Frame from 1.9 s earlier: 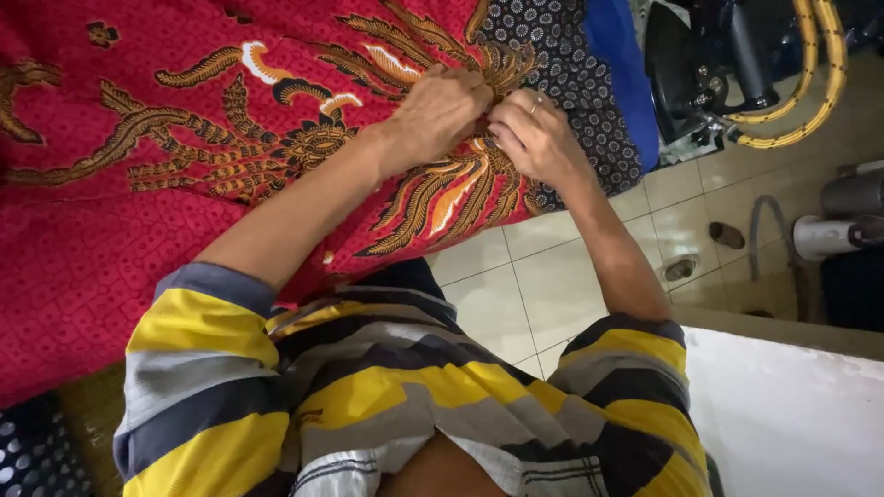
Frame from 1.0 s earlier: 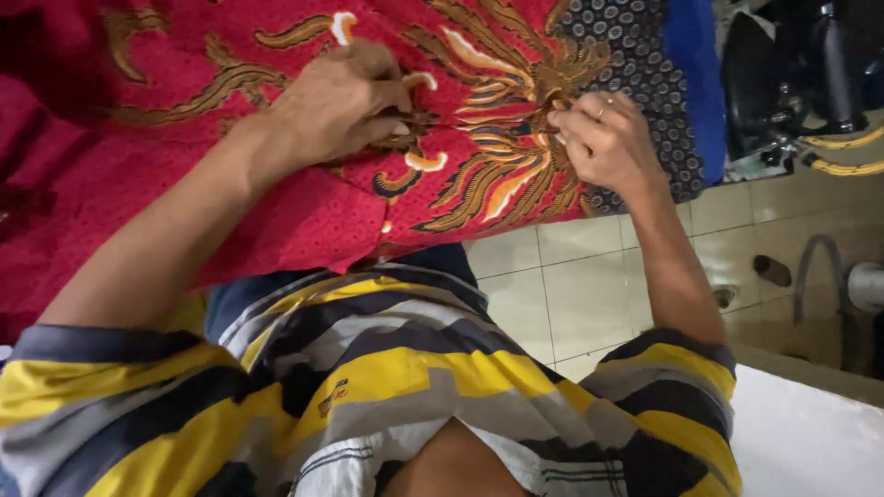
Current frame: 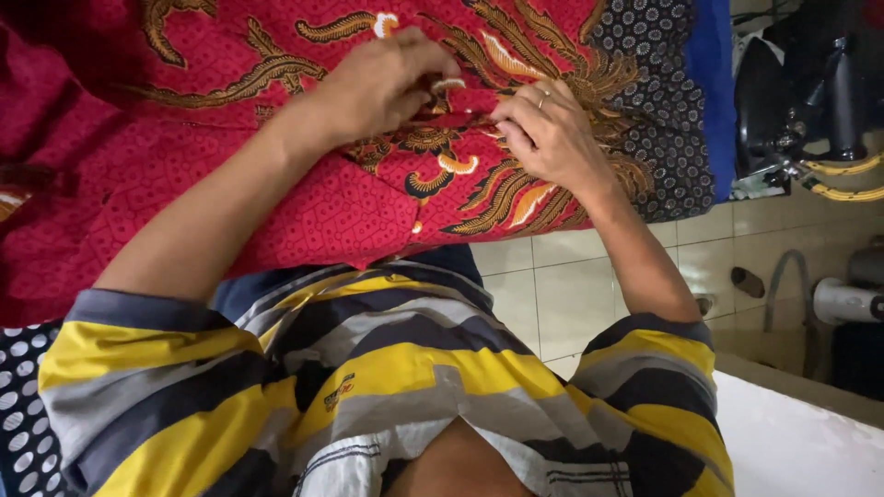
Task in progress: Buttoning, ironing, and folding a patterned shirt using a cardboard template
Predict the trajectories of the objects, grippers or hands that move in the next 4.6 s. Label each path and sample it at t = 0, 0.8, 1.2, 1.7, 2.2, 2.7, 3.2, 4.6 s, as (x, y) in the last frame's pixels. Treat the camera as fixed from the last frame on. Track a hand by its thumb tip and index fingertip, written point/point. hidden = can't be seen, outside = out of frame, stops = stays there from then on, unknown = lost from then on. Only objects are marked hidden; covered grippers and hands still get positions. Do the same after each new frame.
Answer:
red patterned batik shirt: (338, 138) (331, 122) (324, 120) (325, 119) (328, 114) (328, 114) (335, 123) (289, 124)
left hand: (426, 94)/(454, 78) (489, 118)/(492, 112) (488, 107)/(485, 114) (494, 123)/(492, 115) (494, 124)/(496, 112) (492, 119)/(479, 123) (418, 125)/(399, 108) (403, 97)/(399, 104)
right hand: (504, 122)/(501, 116) (489, 132)/(500, 119) (507, 119)/(513, 122) (502, 117)/(517, 102) (505, 122)/(513, 118) (501, 129)/(508, 126) (529, 140)/(510, 134) (397, 119)/(408, 118)

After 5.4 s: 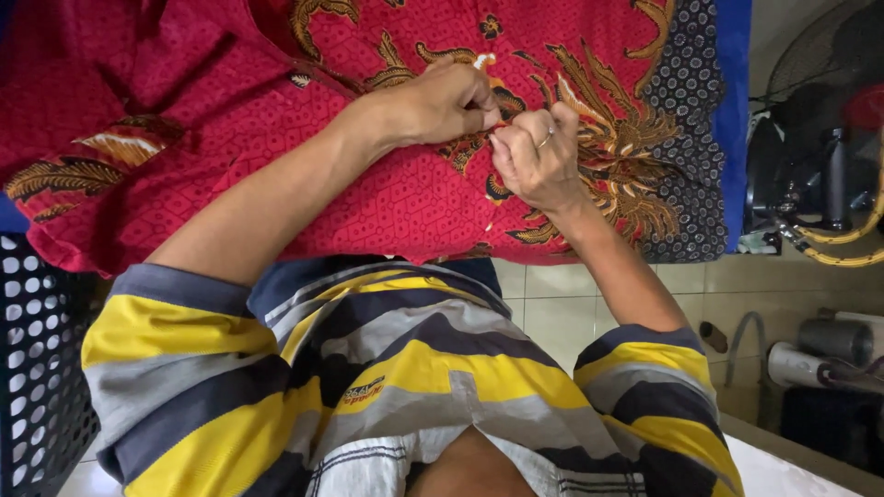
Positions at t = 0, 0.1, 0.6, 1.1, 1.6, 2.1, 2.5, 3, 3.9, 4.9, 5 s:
red patterned batik shirt: (387, 124) (387, 124) (392, 121) (395, 121) (398, 119) (408, 126) (406, 130) (393, 121) (392, 140) stops
left hand: (492, 122)/(486, 136) (489, 125)/(484, 139) (487, 130)/(491, 134) (478, 134)/(493, 127) (483, 120)/(492, 123) (406, 113)/(429, 105) (389, 94)/(389, 95) (339, 88)/(336, 66) (378, 112)/(377, 86) (383, 99)/(383, 100) (388, 104)/(388, 101)
right hand: (497, 134)/(504, 139) (495, 134)/(504, 137) (492, 136)/(508, 125) (496, 138)/(506, 138) (497, 139)/(504, 140) (518, 158)/(498, 154) (479, 142)/(479, 140) (440, 104)/(442, 107) (401, 101)/(405, 92) (398, 143)/(398, 132) (391, 143)/(392, 131)

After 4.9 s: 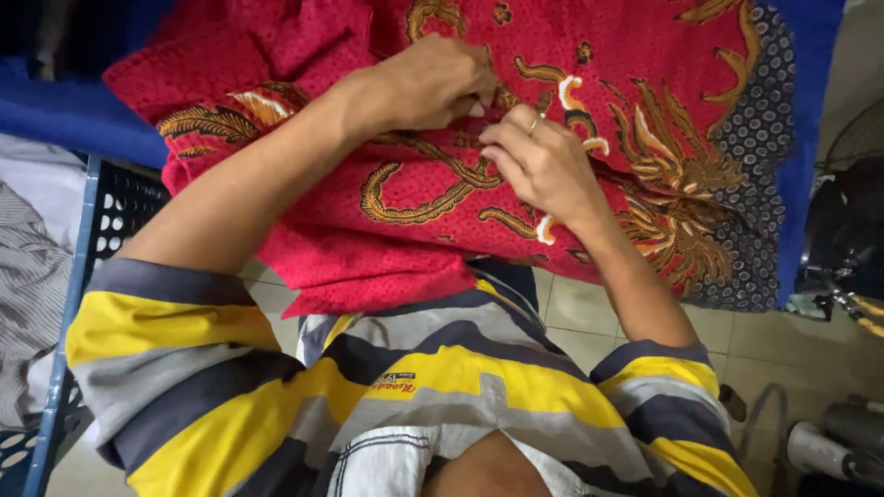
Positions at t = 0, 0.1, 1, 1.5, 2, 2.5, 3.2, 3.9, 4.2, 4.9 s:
left hand: (475, 106)/(474, 107) (478, 112)/(479, 109) (483, 137)/(482, 129) (482, 131)/(491, 122) (479, 111)/(472, 114) (391, 92)/(403, 79) (375, 65)/(358, 61) (268, 81)/(282, 73) (290, 99)/(304, 89) (361, 103)/(350, 107)
right hand: (486, 148)/(488, 137) (480, 147)/(483, 136) (486, 133)/(497, 104) (490, 134)/(500, 135) (487, 139)/(495, 139) (503, 151)/(503, 141) (413, 94)/(420, 86) (423, 76)/(426, 84) (385, 64)/(414, 73) (384, 102)/(392, 103)

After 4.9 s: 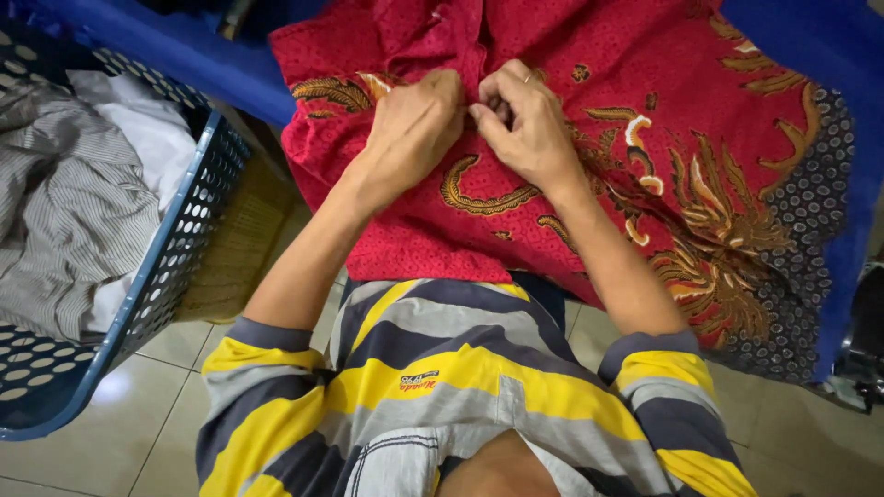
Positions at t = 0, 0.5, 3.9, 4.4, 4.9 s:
red patterned batik shirt: (552, 166) (553, 171) (658, 138) (573, 215) (543, 244)
left hand: (455, 105)/(446, 107) (461, 106)/(462, 106) outside outside (600, 76)/(566, 38)

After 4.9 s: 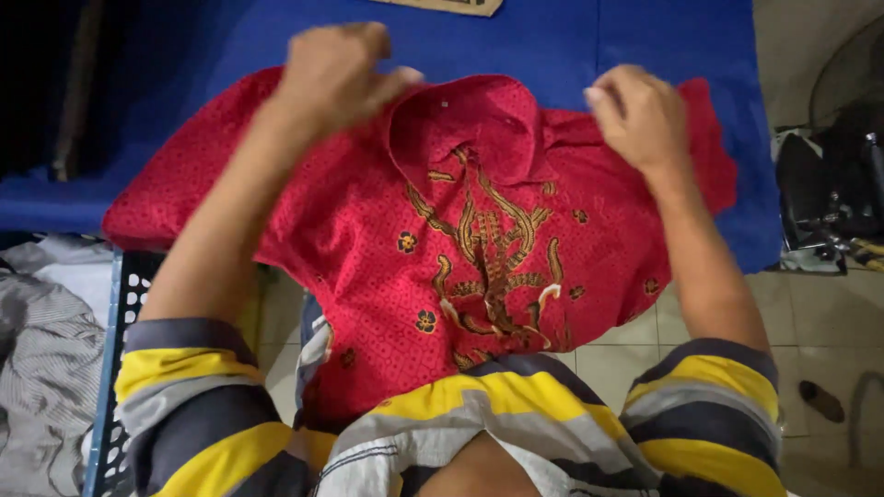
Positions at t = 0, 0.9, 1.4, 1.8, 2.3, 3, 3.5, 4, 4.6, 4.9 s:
left hand: (421, 75)/(383, 55) (431, 76)/(432, 68) (391, 61)/(403, 50) (437, 69)/(426, 63) (437, 40)/(440, 45) (414, 166)/(456, 113) (439, 79)/(443, 83) (461, 121)/(449, 89) (445, 63)/(474, 60) (453, 64)/(474, 70)
right hand: (595, 90)/(600, 92) (518, 99)/(532, 81) (546, 84)/(558, 89) (529, 70)/(544, 64) (452, 134)/(447, 132) (531, 144)/(523, 105) (521, 98)/(520, 98) (520, 97)/(513, 81) (493, 92)/(491, 92) (490, 92)/(487, 94)

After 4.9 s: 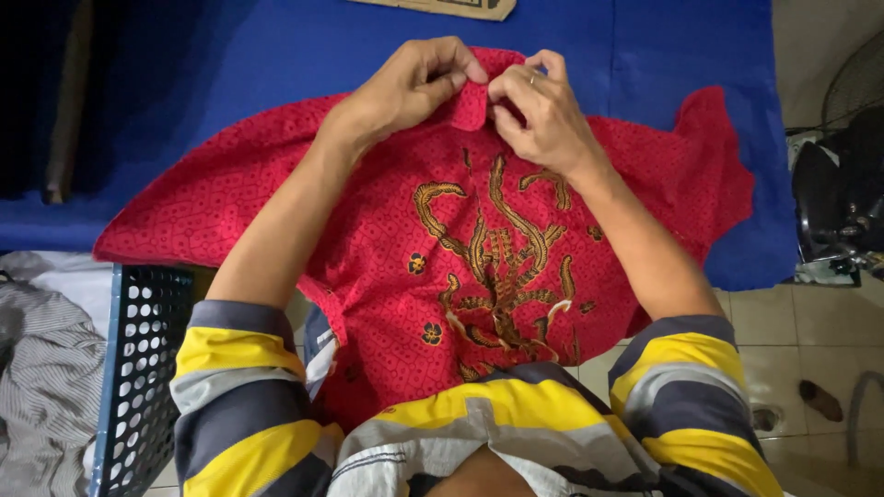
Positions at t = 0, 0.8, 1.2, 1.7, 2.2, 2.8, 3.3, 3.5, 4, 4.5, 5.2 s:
red patterned batik shirt: (463, 237) (460, 237) (460, 238) (461, 235) (462, 238) (457, 240) (455, 237) (454, 235) (457, 236) (454, 231) (441, 201)
brown cardboard template: (439, 7) (439, 7) (439, 7) (439, 7) (439, 7) (439, 7) (439, 7) (439, 7) (439, 7) (439, 7) outside
left hand: (461, 76)/(483, 83) (482, 90)/(488, 75) (485, 90)/(488, 86) (478, 94)/(493, 84) (484, 108)/(502, 81) (488, 107)/(485, 78) (485, 117)/(494, 77) (480, 116)/(494, 81) (481, 118)/(494, 81) (488, 140)/(493, 80) outside
right hand: (498, 104)/(496, 106) (497, 103)/(500, 105) (493, 99)/(495, 99) (487, 98)/(493, 92) (494, 103)/(495, 103) (500, 99)/(500, 103) (497, 101)/(499, 106) (494, 100)/(505, 104) (501, 112)/(502, 109) (483, 100)/(483, 100) outside

